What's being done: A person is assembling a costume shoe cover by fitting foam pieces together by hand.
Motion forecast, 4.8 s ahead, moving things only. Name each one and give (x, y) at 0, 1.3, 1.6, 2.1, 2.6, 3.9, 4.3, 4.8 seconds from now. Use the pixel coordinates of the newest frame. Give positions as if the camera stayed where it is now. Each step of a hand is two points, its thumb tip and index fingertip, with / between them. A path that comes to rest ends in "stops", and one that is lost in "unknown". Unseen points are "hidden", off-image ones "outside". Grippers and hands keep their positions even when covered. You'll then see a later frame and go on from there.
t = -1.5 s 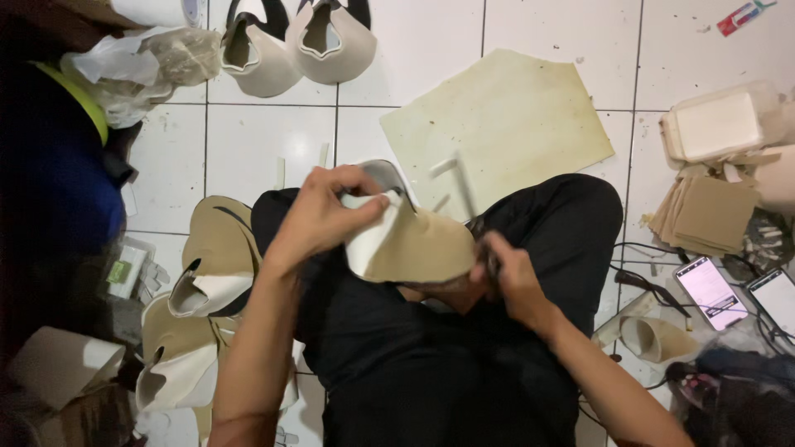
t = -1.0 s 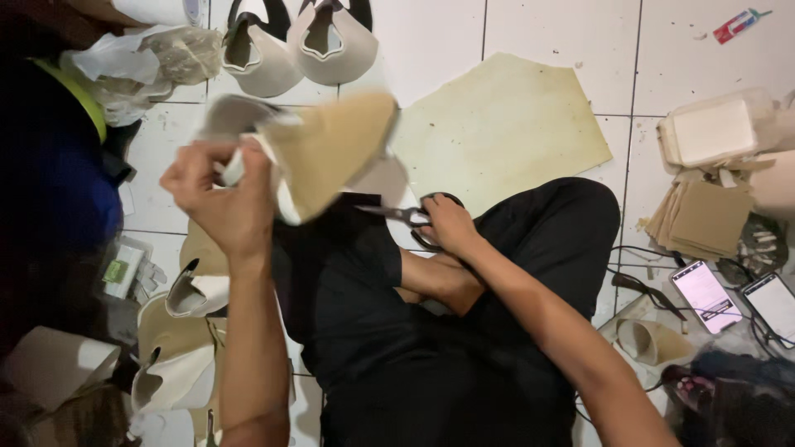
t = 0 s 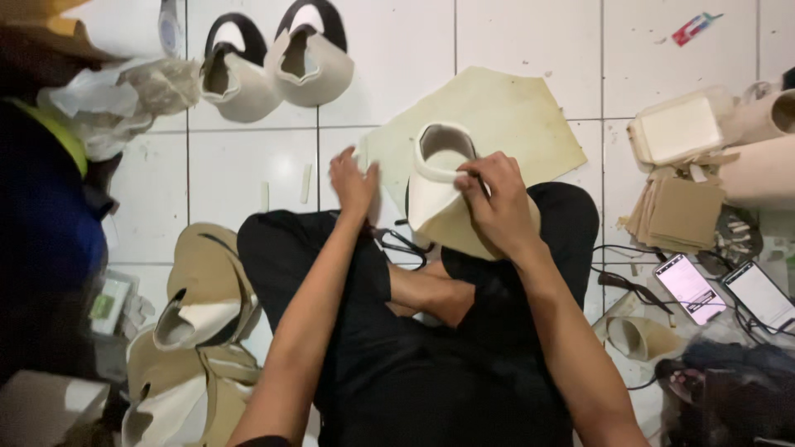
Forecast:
white, tan and black shoe upper: (457, 199) (486, 241) (491, 279) (447, 277) (462, 318) (436, 251) (450, 212) (396, 9)
small white foam offcut: (363, 155) (319, 189) stops
left hand: (380, 170)/(354, 149) (308, 343)/(310, 363) (428, 340)/(419, 230) (419, 331)/(409, 268) (384, 270)/(413, 258) (368, 213)/(392, 215) (442, 188)/(442, 176) (414, 36)/(412, 36)
right hand: (460, 185)/(462, 180) (551, 209)/(537, 206) (540, 241)/(554, 231) (470, 318)/(477, 273) (512, 304)/(478, 314) (537, 247)/(501, 228) (450, 233)/(444, 206) (535, 157)/(535, 150)

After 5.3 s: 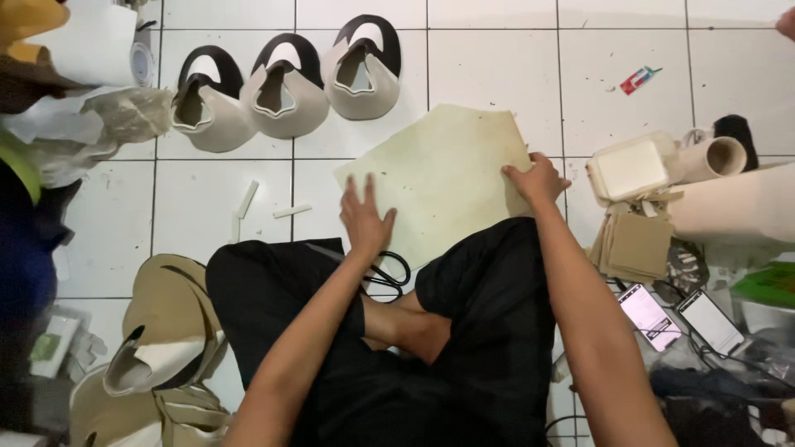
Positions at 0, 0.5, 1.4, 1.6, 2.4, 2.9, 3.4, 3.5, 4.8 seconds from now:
black scissors: (379, 273) (379, 273) (379, 273) (379, 273) (379, 273) (342, 261) (416, 380) (520, 394) (507, 427)
pale yellow foam sheet: (441, 176) (442, 179) (543, 262) (507, 288) (499, 270) (507, 275) (500, 266) (499, 268) (511, 271)
left hand: (395, 215)/(369, 186) (365, 185)/(367, 180) (362, 232)/(421, 232) (389, 248)/(409, 256) (428, 238)/(427, 213) (457, 215)/(462, 199) (419, 232)/(422, 211) (415, 267)/(421, 235) (446, 317)/(443, 289)
right hand: (503, 174)/(531, 163) (505, 183)/(519, 171) (636, 275)/(651, 262) (588, 296)/(613, 275) (379, 272)/(370, 255) (404, 274)/(408, 263) (430, 410)/(427, 380) (524, 410)/(515, 374) outside

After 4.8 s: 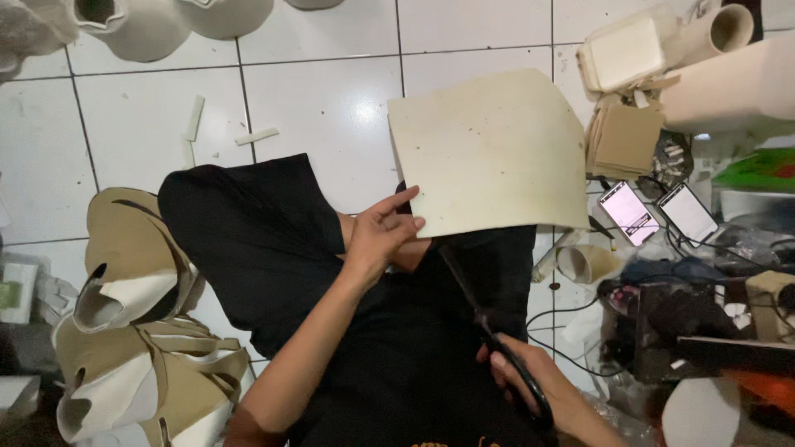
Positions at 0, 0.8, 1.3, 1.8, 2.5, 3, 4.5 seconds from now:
black scissors: (487, 325) (461, 307) (457, 297) (451, 296) (454, 291) (444, 294) (411, 239)
left hand: (422, 225)/(418, 198) (432, 243)/(427, 215) (430, 235)/(424, 206) (426, 222)/(421, 199) (428, 222)/(419, 189) (410, 215)/(404, 187) (385, 200)/(372, 171)
right hand: (494, 355)/(481, 364) (456, 331)/(457, 343) (460, 321)/(451, 336) (457, 318)/(448, 337) (453, 304)/(443, 324) (439, 302)/(435, 334) (417, 237)/(410, 292)

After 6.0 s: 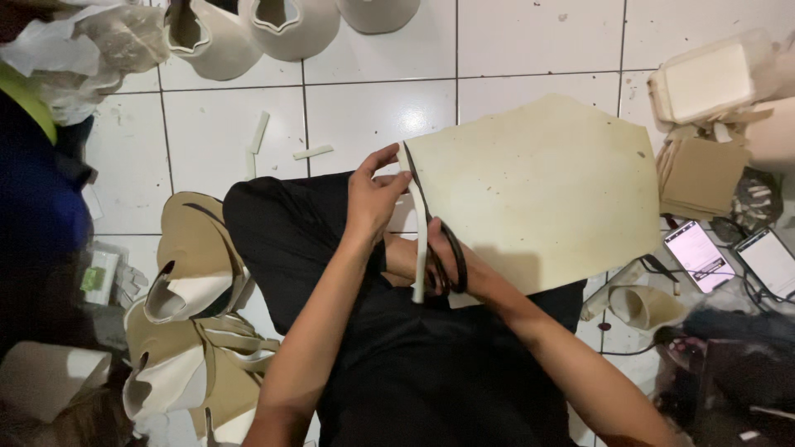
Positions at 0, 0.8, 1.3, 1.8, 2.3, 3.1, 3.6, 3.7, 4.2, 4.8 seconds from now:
black scissors: (434, 226) (440, 217) (427, 226) (413, 229) (374, 240) stops
pale yellow foam sheet: (537, 196) (539, 213) stops
long white foam strip: (420, 230) (383, 222) (375, 215) (380, 228) (378, 246) (452, 252) (481, 257) (488, 250) (494, 222) (536, 217)
white, tan and black shoe upper: (196, 261) (196, 261) (196, 261) (196, 261) (196, 261) (196, 261) (169, 277) (152, 260) (435, 287) (418, 288)
left hand: (410, 182)/(396, 153) (374, 183)/(388, 159) (385, 161)/(403, 137) (390, 171)/(387, 174) (350, 196)/(353, 195) (194, 280)/(180, 296) (133, 300)/(137, 317) (106, 287)/(110, 290) (403, 240)/(404, 215) (375, 299)/(396, 250)
right hand: (435, 223)/(431, 283) (447, 216)/(433, 237) (431, 276)/(453, 236) (426, 269)/(452, 251) (404, 254)/(429, 251) (434, 211)/(429, 215) (471, 218)/(469, 227) (480, 216)/(481, 222) (440, 251)/(445, 239) (510, 231)/(496, 235)

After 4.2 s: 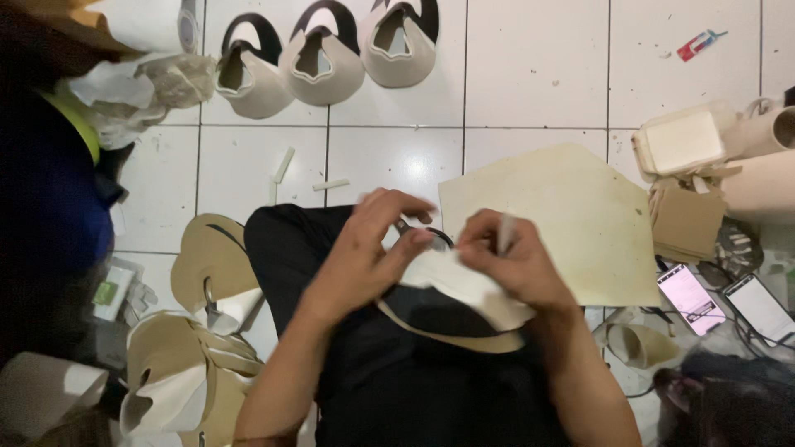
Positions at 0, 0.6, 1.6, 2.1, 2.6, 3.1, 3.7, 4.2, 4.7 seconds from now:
long white foam strip: (504, 236) (541, 228) (488, 293) (483, 292) (473, 291) (477, 293) (491, 294) (477, 285) (480, 294)
white, tan and black shoe upper: (450, 296) (434, 294) (411, 269) (413, 265) (409, 269) (418, 263) (414, 247) (433, 262) (445, 270)
left hand: (430, 239)/(431, 220) (402, 291)/(420, 253) (451, 318)/(466, 284) (445, 298)/(454, 285) (443, 303)/(448, 293) (452, 303)/(455, 296) (467, 306)/(468, 300) (471, 299)/(463, 294) (474, 311)/(467, 297)
right hand: (457, 260)/(460, 251) (520, 238)/(507, 245) (480, 308)/(479, 306) (468, 317)/(474, 297) (463, 315)/(475, 311) (470, 320)/(482, 308) (469, 314)/(502, 303) (482, 305)/(504, 308) (484, 315)/(510, 310)

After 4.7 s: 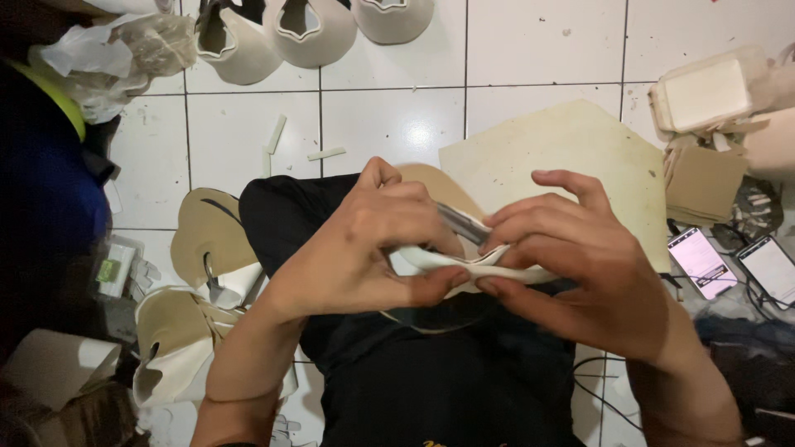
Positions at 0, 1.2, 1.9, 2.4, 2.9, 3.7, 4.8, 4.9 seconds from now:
black scissors: (387, 172) (387, 172) (387, 172) (387, 172) (387, 172) (387, 172) (508, 170) (543, 173)
long white foam strip: (478, 269) (492, 281) (487, 291) (490, 295) (493, 288) (486, 246) (344, 137) (348, 152)
white, tan and black shoe upper: (437, 246) (448, 251) (468, 263) (475, 255) (478, 260) (486, 251) (366, 200) (360, 198)
left hand: (472, 288)/(464, 273) (475, 288)/(473, 281) (476, 304)/(476, 286) (476, 300)/(463, 296) (471, 301)/(466, 294) (471, 270)/(465, 261) (310, 174)/(310, 164) (311, 180)/(313, 170)
right hand: (483, 291)/(511, 286) (486, 296)/(505, 302) (477, 320)/(489, 312) (479, 318)/(487, 304) (484, 315)/(489, 301) (489, 268)/(497, 258) (503, 183)/(491, 185) (512, 219)/(515, 192)

